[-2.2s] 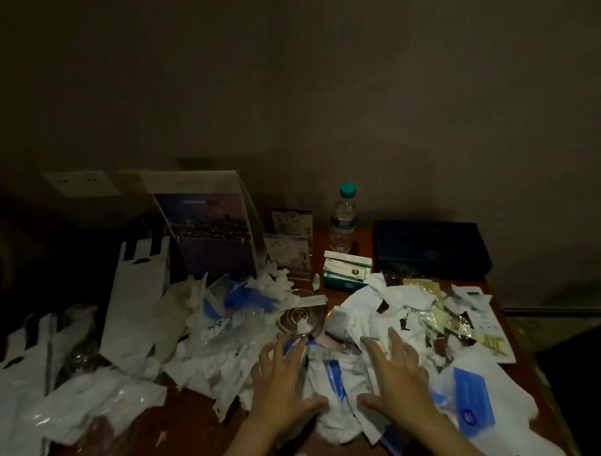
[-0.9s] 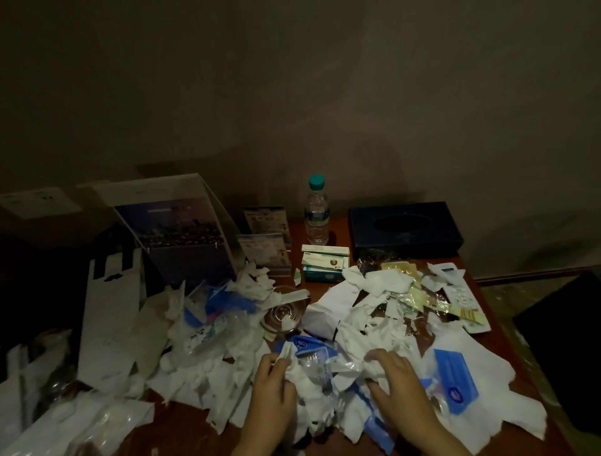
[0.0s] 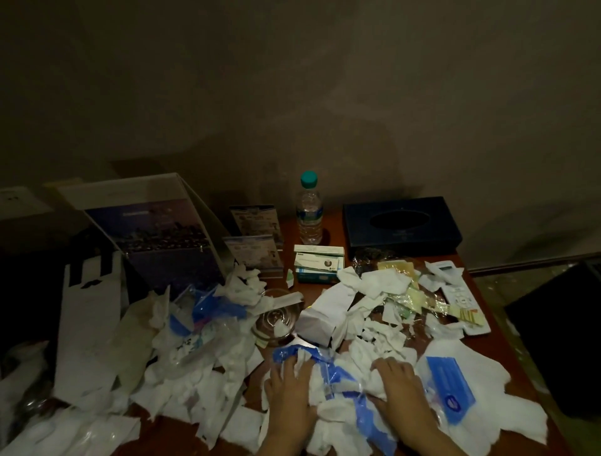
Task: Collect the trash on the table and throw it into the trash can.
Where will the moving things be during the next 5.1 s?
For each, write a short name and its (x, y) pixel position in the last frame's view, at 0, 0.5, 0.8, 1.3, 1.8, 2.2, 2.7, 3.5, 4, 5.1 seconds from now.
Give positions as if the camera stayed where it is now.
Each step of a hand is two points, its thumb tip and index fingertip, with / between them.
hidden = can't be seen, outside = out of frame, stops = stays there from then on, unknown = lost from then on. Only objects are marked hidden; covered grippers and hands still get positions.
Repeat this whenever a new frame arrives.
bunch of white tissues with blue plastic scrap: (338, 390) (341, 388) (339, 388) (356, 369) (384, 384) (495, 445) outside outside outside outside
left hand: (328, 395)/(310, 352) (308, 393)/(310, 360) (310, 390)/(305, 369) (315, 374)/(311, 347) (324, 404)/(322, 369) (409, 451)/(409, 402) outside outside outside outside
right hand: (360, 387)/(363, 361) (371, 382)/(366, 362) (372, 383)/(366, 356) (402, 357)/(400, 359) (445, 376)/(440, 370) (581, 455)/(578, 448) outside outside outside outside

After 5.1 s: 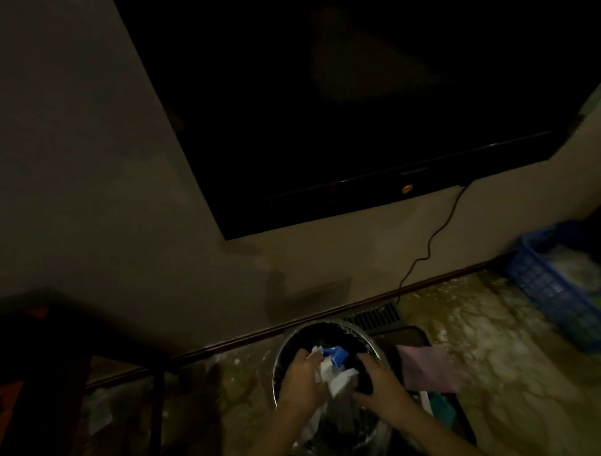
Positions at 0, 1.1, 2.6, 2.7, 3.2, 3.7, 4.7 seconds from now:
left hand: (331, 373)/(325, 348) (331, 384)/(325, 342) outside outside outside outside outside
right hand: (350, 390)/(354, 350) (352, 390)/(351, 350) outside outside outside outside outside

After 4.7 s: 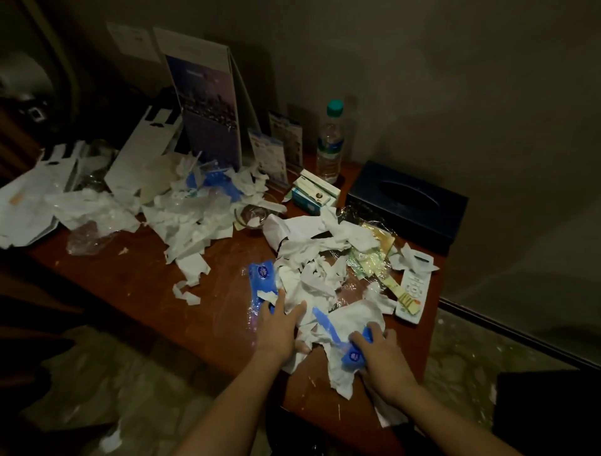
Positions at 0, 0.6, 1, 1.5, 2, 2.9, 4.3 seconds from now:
bunch of tissues and blue tissue wrappers: (327, 324) (335, 299) (339, 289) (339, 291) (335, 287) (350, 250) (581, 448)
left hand: (307, 345)/(303, 299) (294, 307)/(297, 292) (298, 303)/(315, 264) (308, 296)/(314, 286) (308, 291)/(310, 276) (311, 259)/(319, 249) (440, 389)/(462, 381)
right hand: (361, 358)/(347, 331) (369, 328)/(359, 314) (370, 304)/(355, 275) (367, 309)/(358, 290) (363, 311)/(368, 264) (374, 271)/(368, 244) (576, 419)/(566, 388)

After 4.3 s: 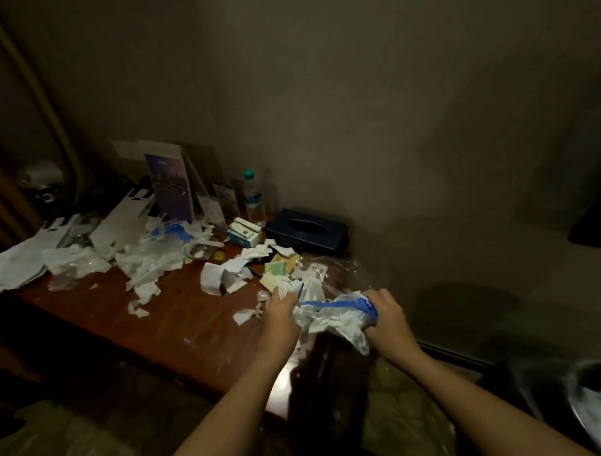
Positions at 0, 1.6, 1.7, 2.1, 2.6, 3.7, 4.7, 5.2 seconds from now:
bunch of tissues and blue tissue wrappers: (331, 310) outside outside outside outside outside outside hidden
right hand: (364, 321)/(356, 302) outside outside outside outside outside (519, 385)/(508, 355) (349, 408)/(339, 363)

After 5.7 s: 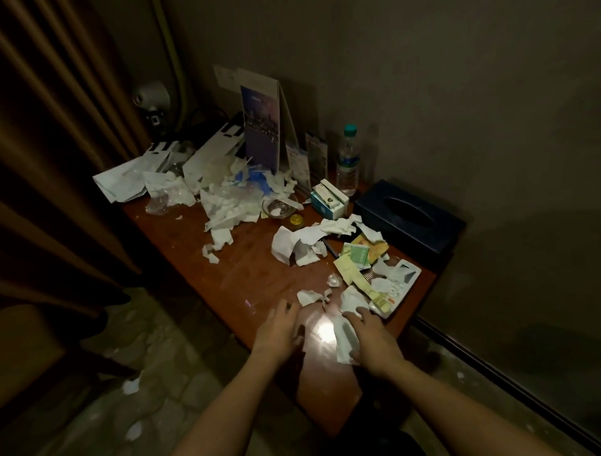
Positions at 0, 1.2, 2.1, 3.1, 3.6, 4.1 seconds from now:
bunch of tissue scraps and yellowish wrapper: (355, 290) (346, 295) (344, 273) (347, 259) (357, 262) (359, 262)
crumpled white paper piece: (295, 245) (295, 245) (302, 250) (299, 260) (302, 259) (300, 254)
green sachet: (356, 254) (356, 254) (344, 251) (347, 242) (347, 251) (344, 251)
yellow sachet: (371, 248) (371, 248) (371, 248) (361, 244) (356, 241) (359, 237)
left hand: (304, 331)/(302, 300) (323, 291)/(326, 286) (322, 255)/(320, 236) (322, 261)/(319, 247) (305, 255)/(316, 241) (299, 252)/(311, 231)
right hand: (348, 348)/(343, 307) (356, 292)/(350, 281) (355, 271)/(344, 259) (349, 246)/(361, 217) (364, 249)/(373, 235) (368, 247)/(374, 237)

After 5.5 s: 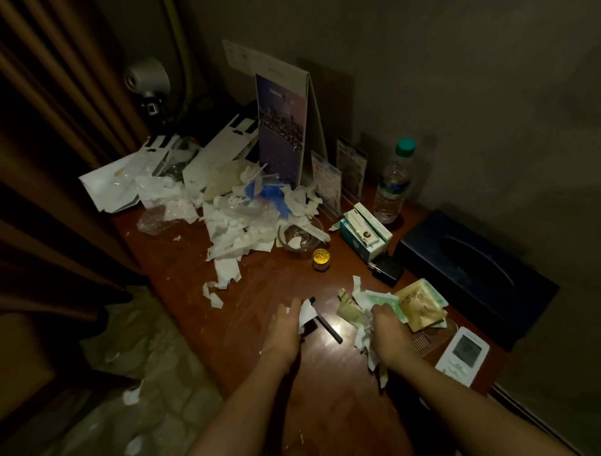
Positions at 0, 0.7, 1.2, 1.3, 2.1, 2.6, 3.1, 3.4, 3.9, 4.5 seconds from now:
bunch of tissue scraps and yellowish wrapper: (362, 322) (279, 351) (251, 309) (256, 298) (232, 256) (236, 253) (235, 259) (238, 248) (243, 242) (311, 343)
crumpled white paper piece: (302, 316) (235, 315) (215, 275) (225, 269) (217, 256) (223, 254) (226, 267) (230, 249) (238, 240) (298, 318)
left hand: (293, 334)/(299, 298) (228, 324)/(237, 288) (206, 289)/(213, 253) (212, 282)/(225, 248) (215, 286)/(228, 226) (224, 273)/(231, 224) (207, 278)/(221, 256) (209, 262)/(225, 241) (230, 239)/(239, 225) (290, 302)/(305, 290)
right hand: (381, 329)/(371, 314) (290, 354)/(290, 334) (258, 314)/(257, 301) (262, 299)/(265, 284) (250, 253)/(248, 250) (254, 257)/(249, 248) (245, 254)/(242, 249) (255, 256)/(251, 237) (248, 258)/(248, 239) (328, 399)/(329, 364)

